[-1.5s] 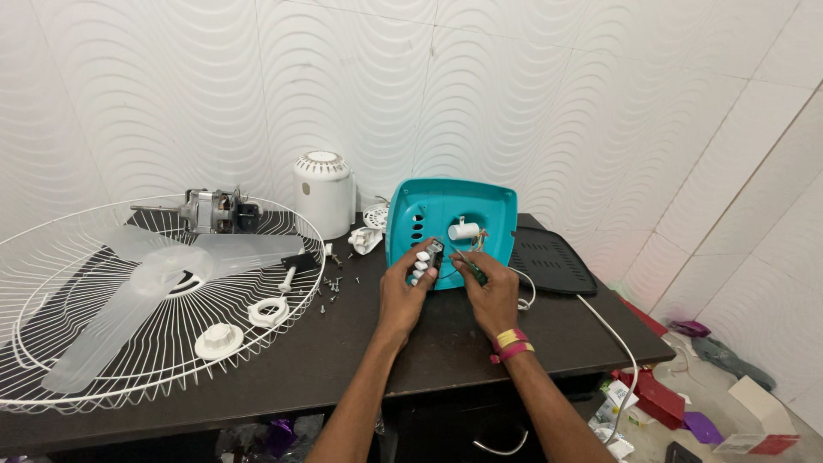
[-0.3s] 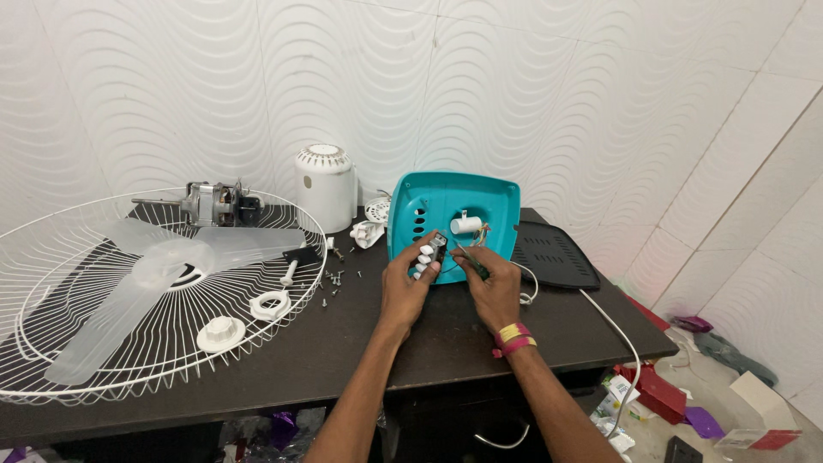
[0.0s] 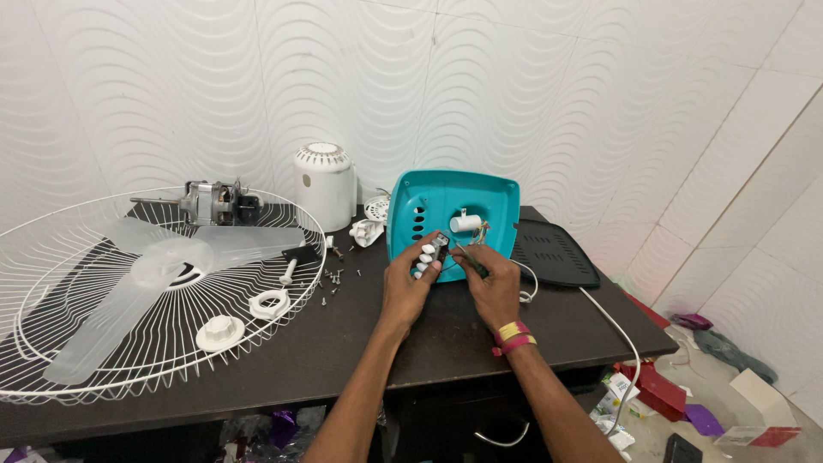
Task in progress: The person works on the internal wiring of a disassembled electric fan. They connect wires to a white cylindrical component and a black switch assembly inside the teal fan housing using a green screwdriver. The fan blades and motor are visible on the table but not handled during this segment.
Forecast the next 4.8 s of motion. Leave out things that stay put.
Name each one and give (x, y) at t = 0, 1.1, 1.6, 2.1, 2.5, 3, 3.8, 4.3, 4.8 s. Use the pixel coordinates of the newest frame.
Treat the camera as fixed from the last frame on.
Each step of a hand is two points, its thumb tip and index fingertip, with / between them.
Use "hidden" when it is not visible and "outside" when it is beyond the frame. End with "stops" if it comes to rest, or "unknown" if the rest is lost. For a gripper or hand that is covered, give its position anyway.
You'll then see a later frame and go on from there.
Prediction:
left hand: (442, 264)/(437, 233) (438, 257)/(439, 242) (439, 257)/(440, 244) (441, 257)/(444, 251) (442, 257)/(446, 252) (440, 259)/(430, 244) (437, 257)/(430, 241) (440, 260)/(435, 236) (448, 263)/(443, 237)

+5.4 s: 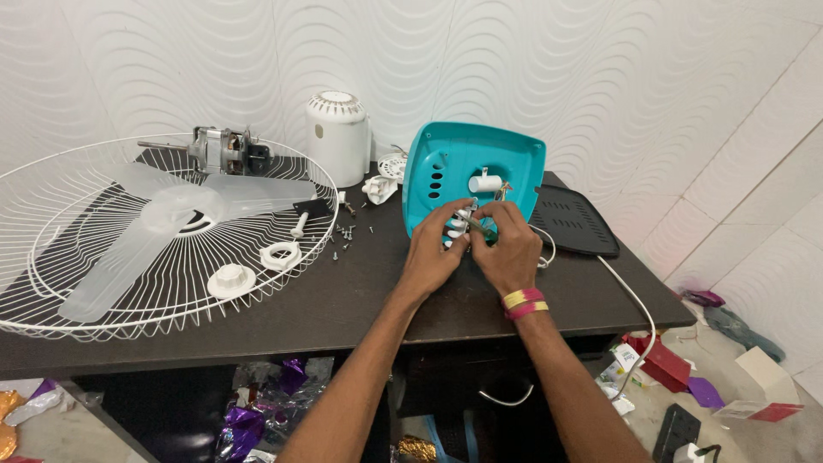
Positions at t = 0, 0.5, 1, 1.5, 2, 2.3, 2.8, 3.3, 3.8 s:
green screwdriver: (485, 230) (511, 217) (498, 227) (498, 226) (501, 225) (497, 226) (497, 220) stops
right hand: (476, 226)/(482, 216) (493, 208)/(501, 206) (477, 220)/(491, 207) (487, 217)/(492, 209) (478, 219)/(484, 212) stops

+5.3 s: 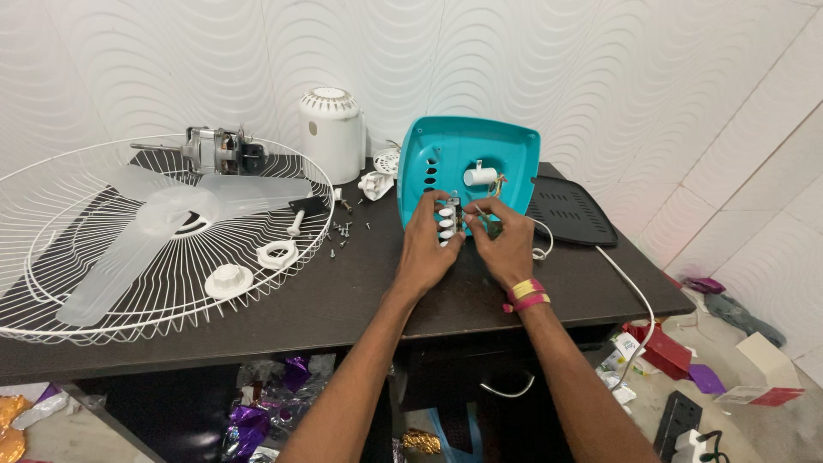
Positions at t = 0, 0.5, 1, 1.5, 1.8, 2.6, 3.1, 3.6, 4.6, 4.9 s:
left hand: (461, 236)/(446, 198) (457, 232)/(447, 191) (461, 237)/(457, 194) (460, 236)/(467, 199) (456, 236)/(452, 196) (452, 236)/(449, 198) (450, 232)/(445, 193) (451, 231)/(449, 195) (444, 231)/(444, 198) (446, 232)/(445, 202)

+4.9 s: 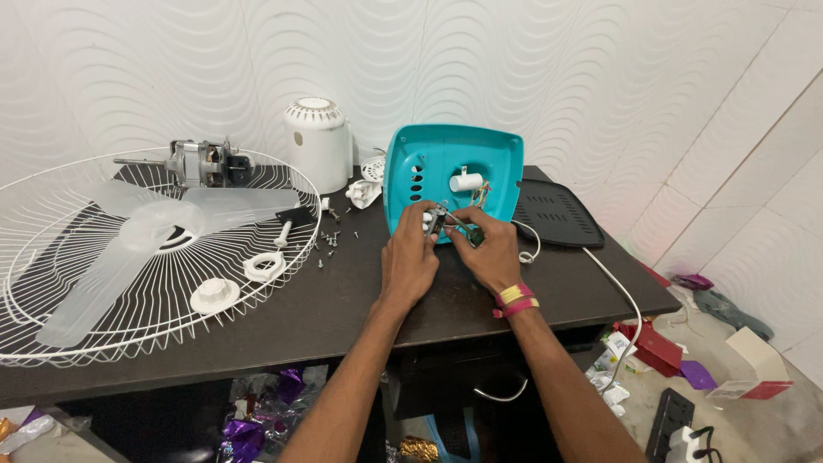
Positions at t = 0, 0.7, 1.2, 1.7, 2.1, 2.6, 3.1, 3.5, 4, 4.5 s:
black switch assembly with white buttons: (433, 221) (433, 219) (434, 220) (440, 227) (433, 224) (436, 223) (440, 229) (417, 219) (416, 226) (423, 231)
left hand: (432, 236)/(430, 206) (428, 237)/(428, 205) (433, 236)/(431, 205) (448, 242)/(434, 202) (442, 237)/(428, 201) (445, 236)/(432, 200) (451, 248)/(437, 204) (425, 229)/(414, 204) (423, 236)/(415, 215) (441, 232)/(433, 226)
right hand: (447, 228)/(452, 215) (439, 234)/(452, 216) (447, 222)/(454, 218) (452, 220)/(459, 221) (460, 214)/(463, 210) (455, 220)/(458, 216) (456, 218)/(462, 217) (449, 229)/(453, 214) stops

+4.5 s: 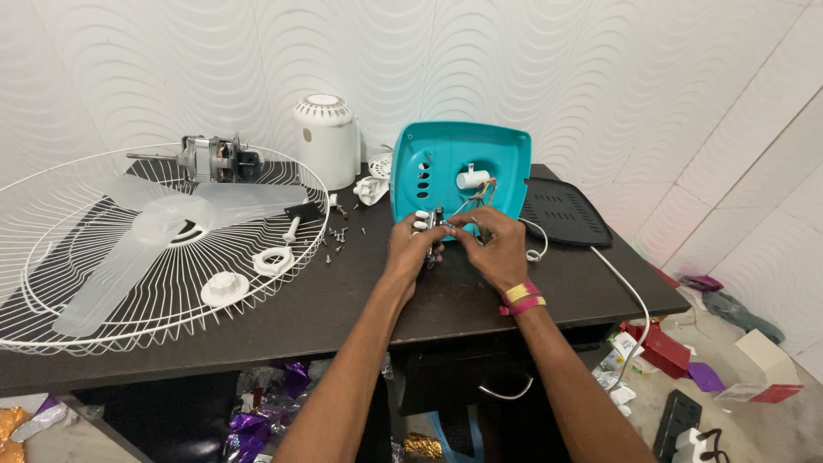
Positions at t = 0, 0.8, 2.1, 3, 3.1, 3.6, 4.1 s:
left hand: (448, 230)/(440, 223) (444, 227)/(426, 213) (431, 219)/(436, 215) (435, 224)/(439, 215) (436, 223)/(440, 216) (435, 226)/(439, 216) (433, 231)/(437, 214)

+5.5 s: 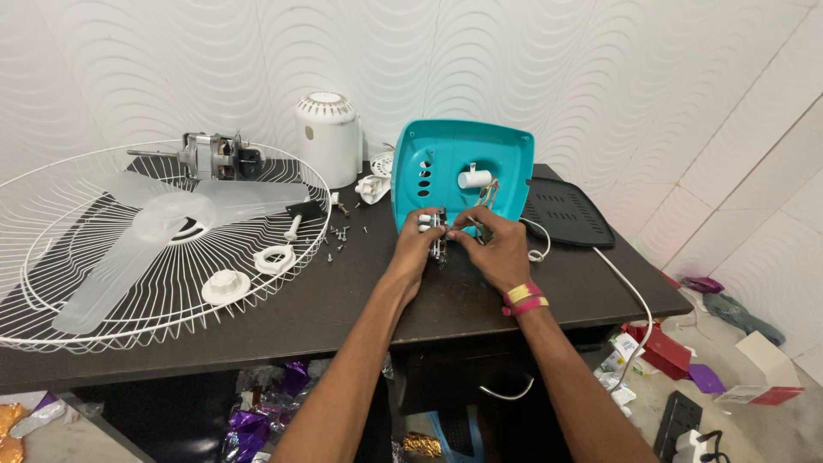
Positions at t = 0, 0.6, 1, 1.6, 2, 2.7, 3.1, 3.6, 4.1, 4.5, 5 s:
left hand: (441, 227)/(437, 211) (443, 230)/(438, 212) (442, 230)/(439, 211) (443, 227)/(436, 211) (444, 227)/(435, 212) (446, 231)/(433, 209) (445, 231)/(436, 209) (444, 228)/(437, 206) (442, 226)/(437, 209) (428, 208)/(443, 207) (430, 212)/(442, 207)

